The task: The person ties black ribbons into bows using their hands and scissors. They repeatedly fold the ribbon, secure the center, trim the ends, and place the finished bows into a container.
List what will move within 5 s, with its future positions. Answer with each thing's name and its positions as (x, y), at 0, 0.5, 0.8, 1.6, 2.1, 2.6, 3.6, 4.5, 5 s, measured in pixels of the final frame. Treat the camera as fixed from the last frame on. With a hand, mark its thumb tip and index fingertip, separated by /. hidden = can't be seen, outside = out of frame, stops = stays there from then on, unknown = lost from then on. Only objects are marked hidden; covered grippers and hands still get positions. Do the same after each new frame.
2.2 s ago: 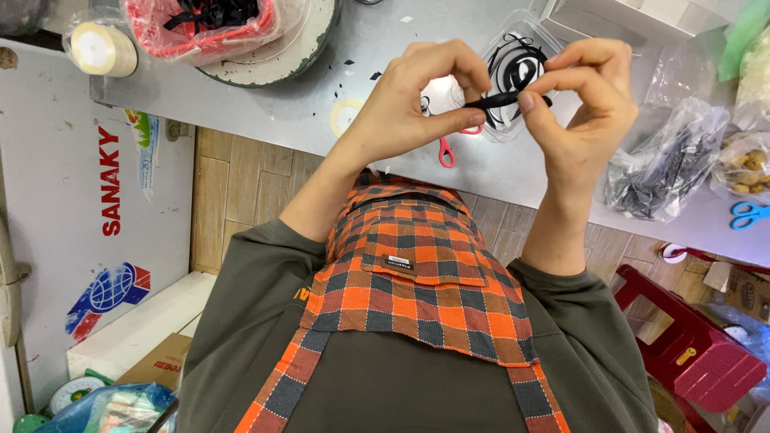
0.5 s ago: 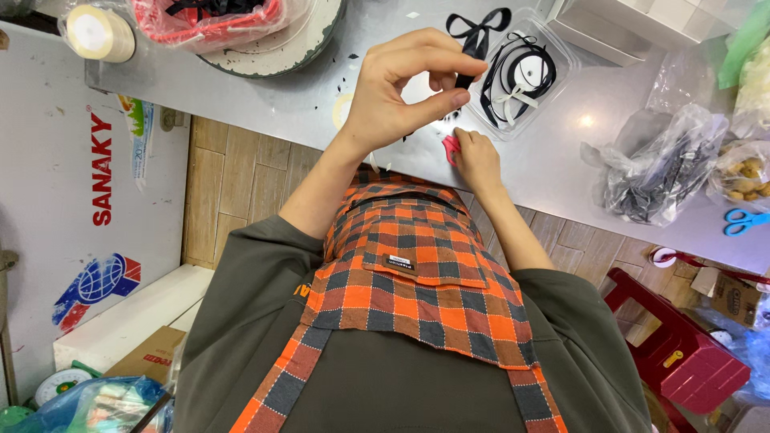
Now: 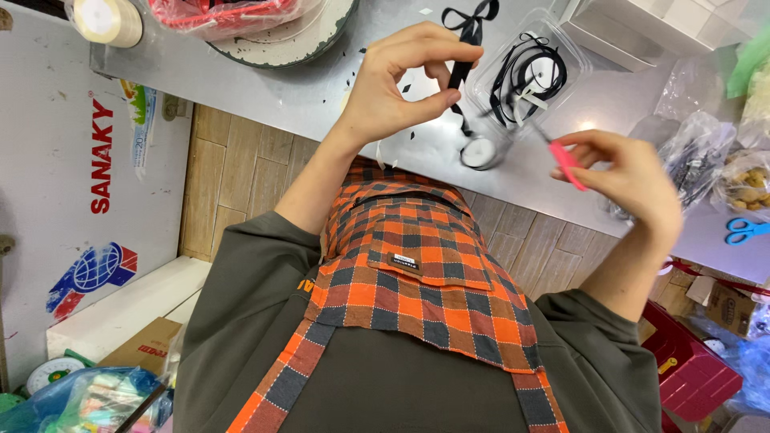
red-handled scissors: (558, 154) (565, 140) (519, 146) (481, 155) (436, 141) (424, 141) stops
black ribbon bow: (470, 23) (489, 25) (517, 53) (436, 16) (430, 52) (454, 88) (458, 86) hidden hidden
left hand: (454, 94)/(473, 53) (470, 105)/(495, 57) (483, 132)/(513, 83) (435, 78)/(442, 42) (418, 89)/(422, 73) (426, 100)/(425, 83) (434, 75)/(418, 62) outside/(273, 0) (410, 92)/(414, 74)
right hand: (554, 177)/(556, 143) (550, 170)/(555, 128) (523, 182)/(515, 139) (484, 177)/(481, 146) (446, 130)/(443, 116) (473, 84)/(478, 68) (482, 84)/(482, 72) (496, 117)/(513, 77) (538, 155)/(550, 147)

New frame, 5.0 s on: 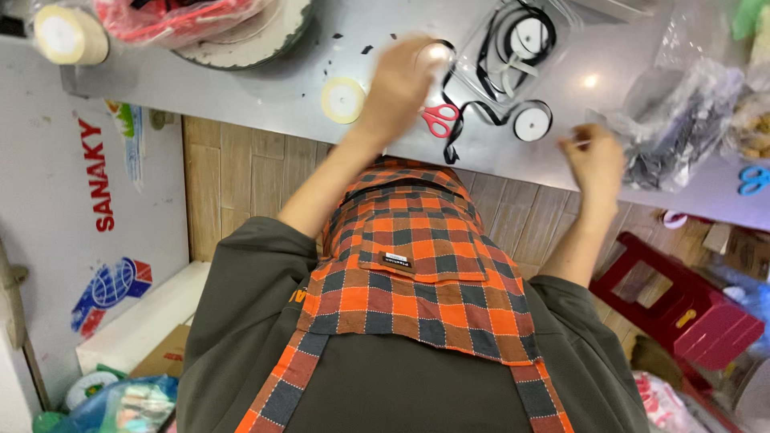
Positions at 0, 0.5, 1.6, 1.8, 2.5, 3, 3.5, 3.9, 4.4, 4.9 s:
spool of black ribbon: (531, 121) (531, 121) (582, 153) (585, 150) (470, 48) (447, 18) (572, 109) (572, 109) hidden hidden
black ribbon bow: hidden hidden (559, 201) (603, 202) (650, 180) outside (595, 101) (637, 87) (622, 93) (615, 87)
left hand: (431, 75)/(436, 57) (511, 130)/(512, 123) (565, 168)/(591, 150) (562, 164)/(586, 147) (466, 59)/(475, 31) (441, 19)/outside (595, 84)/(575, 96) (593, 86)/(582, 92) (605, 105)/(592, 103) (587, 77)/(607, 60)
right hand: (562, 139)/(574, 131) (497, 146)/(498, 126) (587, 202)/(570, 198) (619, 198)/(601, 196) (675, 190)/(665, 198) outside (610, 102)/(603, 111) (713, 88)/(672, 102) (701, 85)/(671, 91) (640, 112)/(631, 106)

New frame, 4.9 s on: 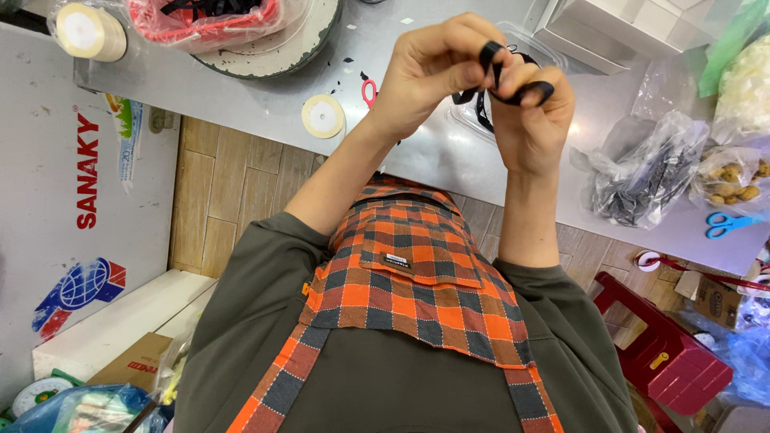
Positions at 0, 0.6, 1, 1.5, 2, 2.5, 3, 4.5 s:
black ribbon bow: (508, 84) (464, 100) (459, 118) (489, 153) (489, 122) (515, 96) (506, 105) (498, 106)
left hand: (478, 74)/(494, 58) (426, 85)/(429, 79) (437, 106)/(441, 101) (454, 145)/(457, 134) (457, 113)/(463, 104) (491, 108)/(509, 80) (488, 114)/(507, 98) (478, 122)/(485, 94)
right hand: (534, 107)/(530, 103) (507, 140)/(497, 143) (499, 148)/(494, 151) (581, 169)/(548, 165) (540, 131)/(543, 127) (546, 104)/(537, 91) (508, 98)/(504, 95) (495, 110)/(496, 101)

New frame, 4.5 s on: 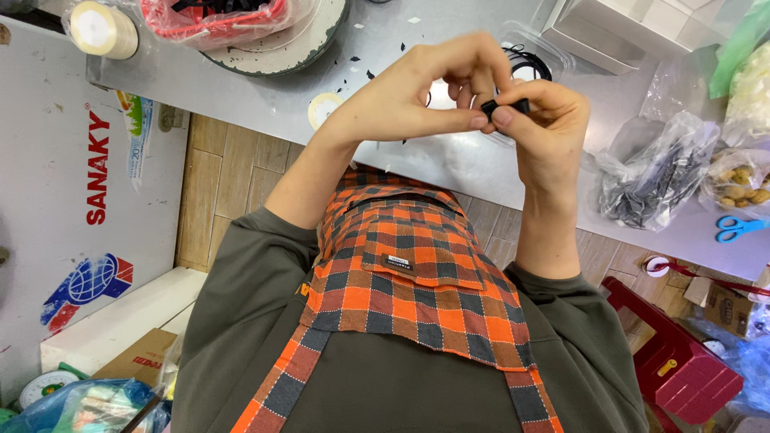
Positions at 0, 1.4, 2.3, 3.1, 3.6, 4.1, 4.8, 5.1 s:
black ribbon bow: (503, 108) (504, 71) (513, 100) (513, 85) (549, 76) (545, 88) (525, 104) (509, 84)
left hand: (483, 124)/(490, 96) (472, 53)/(474, 51) (500, 111)/(486, 40) (497, 102)/(487, 38) (489, 114)/(506, 51) (499, 92)/(519, 57) (506, 85)/(510, 65) (491, 71)/(499, 50)
right hand: (501, 111)/(501, 102) (547, 100)/(564, 89) (541, 102)/(568, 69) (505, 93)/(587, 40) (542, 79)/(649, 50) (539, 91)/(652, 80) (520, 109)/(603, 103) (530, 104)/(564, 63)

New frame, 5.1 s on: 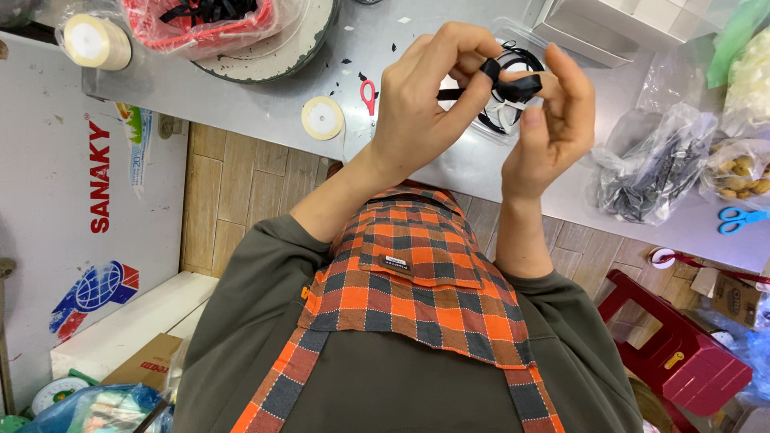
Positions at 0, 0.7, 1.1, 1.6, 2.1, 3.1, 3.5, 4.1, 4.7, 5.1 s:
black ribbon bow: (502, 82) (501, 91) (504, 91) (501, 96) (510, 103) (486, 95) (499, 94) (489, 86) (489, 80) (425, 24)
left hand: (483, 69)/(489, 49) (476, 78)/(469, 78) (482, 93)/(470, 47) (484, 114)/(478, 57) (481, 108)/(489, 59) (462, 86)/(448, 91) (474, 91)/(464, 72) (475, 94)/(471, 66) (452, 112)/(442, 78) (408, 76)/(406, 62)
right hand: (524, 102)/(557, 59) (528, 82)/(529, 73) (531, 78)/(548, 87) (525, 77)/(537, 76) (528, 88)/(561, 84) (501, 87)/(534, 104) (516, 83)/(534, 119) (489, 108)/(494, 97) (482, 83)/(501, 78) (430, 113)/(426, 104)

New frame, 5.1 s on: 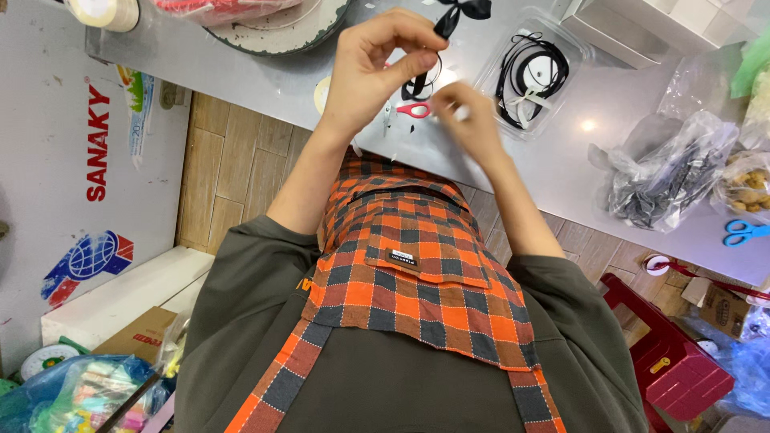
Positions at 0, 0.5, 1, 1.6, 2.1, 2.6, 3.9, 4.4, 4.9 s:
red-handled scissors: (407, 109) (383, 110) (403, 149) (502, 129) (497, 131) (498, 134) (446, 148) stops
black ribbon bow: (460, 7) (427, 24) (429, 3) (495, 23) (492, 19) hidden hidden hidden hidden
length of black ribbon: hidden hidden hidden hidden hidden (335, 39) (469, 87) (519, 67) (519, 75)
left hand: (435, 63)/(435, 47) (422, 49)/(427, 12) (424, 55)/(431, 4) (462, 101)/(488, 54) (464, 104)/(491, 51) outside (458, 92)/(441, 96) (473, 66)/(468, 69) (484, 74)/(498, 70)
right hand: (447, 102)/(444, 93) (394, 106)/(385, 94) (423, 153)/(411, 138) (491, 167)/(480, 119) (487, 167)/(485, 130) (487, 149)/(491, 105) (570, 55)/(573, 24) (573, 69)/(551, 75) (591, 87)/(569, 82)

